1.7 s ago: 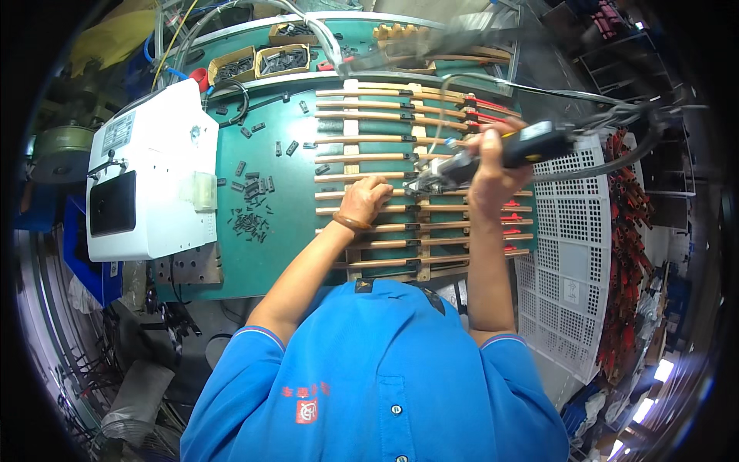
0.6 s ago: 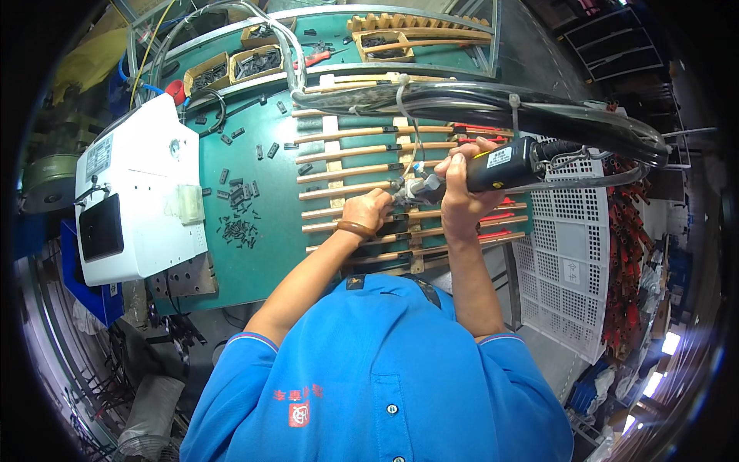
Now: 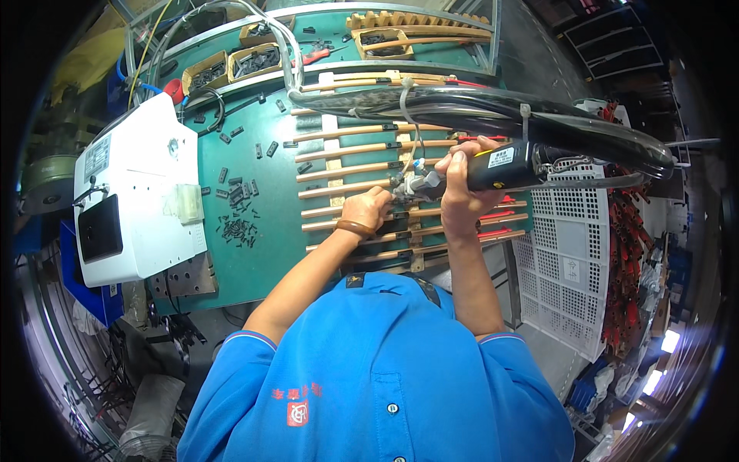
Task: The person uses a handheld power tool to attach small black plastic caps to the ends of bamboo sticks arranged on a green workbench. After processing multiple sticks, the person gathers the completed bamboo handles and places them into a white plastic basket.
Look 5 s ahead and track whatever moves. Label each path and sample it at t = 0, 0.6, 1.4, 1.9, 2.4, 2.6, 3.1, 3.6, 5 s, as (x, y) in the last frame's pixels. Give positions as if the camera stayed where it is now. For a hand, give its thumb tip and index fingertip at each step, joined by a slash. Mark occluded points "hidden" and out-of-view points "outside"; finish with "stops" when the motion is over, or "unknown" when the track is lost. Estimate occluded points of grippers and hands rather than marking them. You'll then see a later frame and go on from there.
black electric screwdriver: (478, 172) (476, 177) (466, 180) (463, 163) (501, 191) (488, 191) (483, 192) (471, 194) (487, 215)
left hand: (387, 206)/(388, 200) (397, 203)/(387, 199) (381, 208)/(377, 199) (381, 205)/(377, 198) (390, 221)/(390, 212) (388, 221)/(389, 214) (388, 221)/(386, 217) (383, 221)/(383, 213) (392, 236)/(388, 228)
right hand: (456, 157)/(479, 138) (454, 159)/(472, 144) (438, 163)/(447, 157) (437, 153)/(459, 134) (478, 173)/(500, 153) (462, 176)/(488, 157) (455, 180)/(480, 162) (438, 181)/(467, 162) (459, 201)/(486, 183)

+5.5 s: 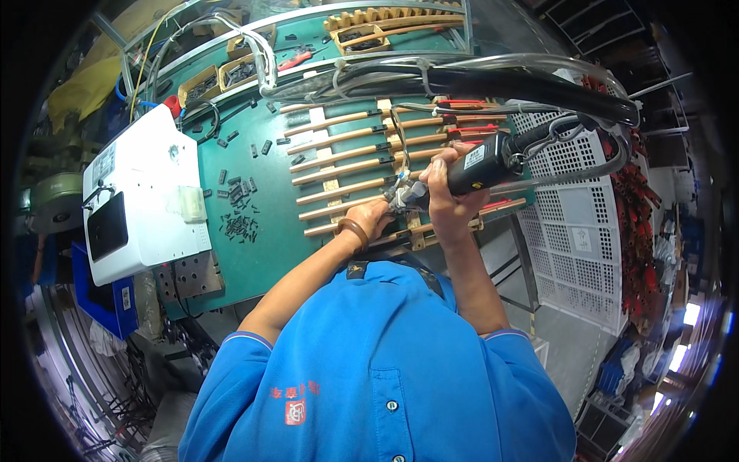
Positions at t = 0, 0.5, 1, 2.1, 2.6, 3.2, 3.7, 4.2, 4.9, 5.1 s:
black electric screwdriver: (462, 173) (455, 185) (449, 172) (473, 191) (470, 192) (462, 203) (450, 211) (498, 148) outside outside
left hand: (389, 219)/(386, 211) (377, 222)/(376, 213) (377, 216)/(375, 208) (394, 238)/(389, 232) (395, 237)/(394, 228) (390, 237)/(383, 231) (392, 237)/(381, 232) (391, 235)/(382, 230) (376, 240)/(371, 240) (367, 246)/(365, 247)
right hand: (433, 164)/(455, 144) (420, 177)/(443, 159) (417, 169)/(429, 157) (443, 193)/(462, 175) (442, 191)/(462, 171) (431, 204)/(446, 186) (421, 213)/(430, 205) (473, 138)/(487, 107) outside outside

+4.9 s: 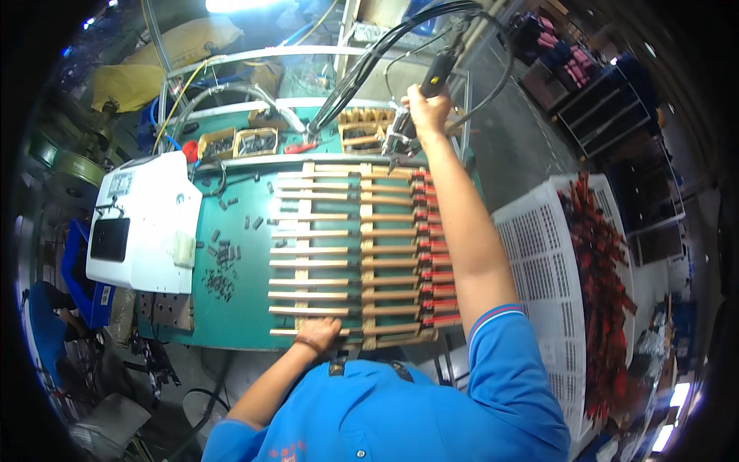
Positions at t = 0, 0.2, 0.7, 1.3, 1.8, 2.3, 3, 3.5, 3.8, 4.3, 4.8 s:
black electric screwdriver: (423, 102) (402, 76) (384, 58) (370, 81) stops
bunch of tan sticks with red and black fittings: (372, 248) (372, 248) (372, 248) (372, 248) (372, 248) (379, 265) (381, 260) (379, 244) (388, 225) (375, 210) (383, 208)
left hand: (335, 331)/(332, 330) (327, 334)/(325, 335) (323, 336)/(323, 334) (368, 359)/(364, 352) (385, 329)/(393, 330) (379, 305)/(389, 303) (393, 280)/(395, 275) (380, 260)/(376, 256) (389, 229)/(386, 228) (381, 220)/(381, 217) (386, 214)/(389, 207)
right hand: (411, 85)/(424, 83) (393, 64)/(402, 62) (372, 55)/(383, 53) (386, 147)/(389, 129) (395, 274)/(387, 241) (405, 248)/(385, 234) (397, 240)/(375, 218) (397, 239)/(379, 236) (402, 217)/(386, 208) (393, 196)/(374, 174) (399, 207)/(390, 190)

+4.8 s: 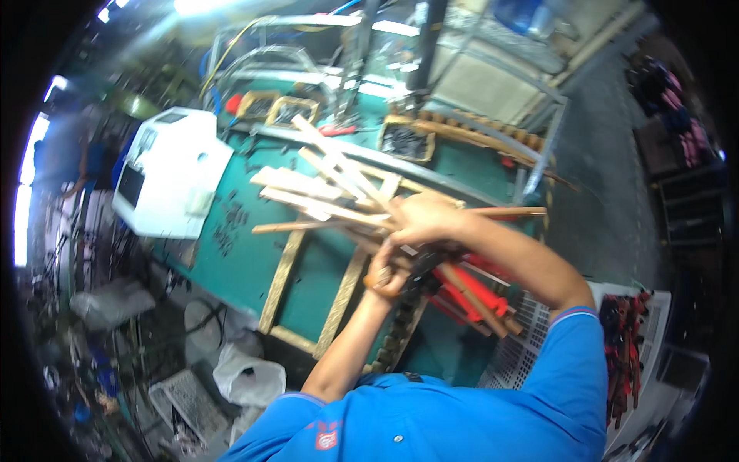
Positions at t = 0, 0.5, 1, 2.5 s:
bunch of tan sticks with red and black fittings: (395, 229) (398, 327) (566, 457) (618, 444)
left hand: (392, 237)/(404, 229) (389, 344)/(409, 320) outside/(571, 460) (497, 375)/(517, 362)
right hand: (397, 242)/(405, 215) (405, 359)/(415, 321) outside (575, 446)/(590, 437)

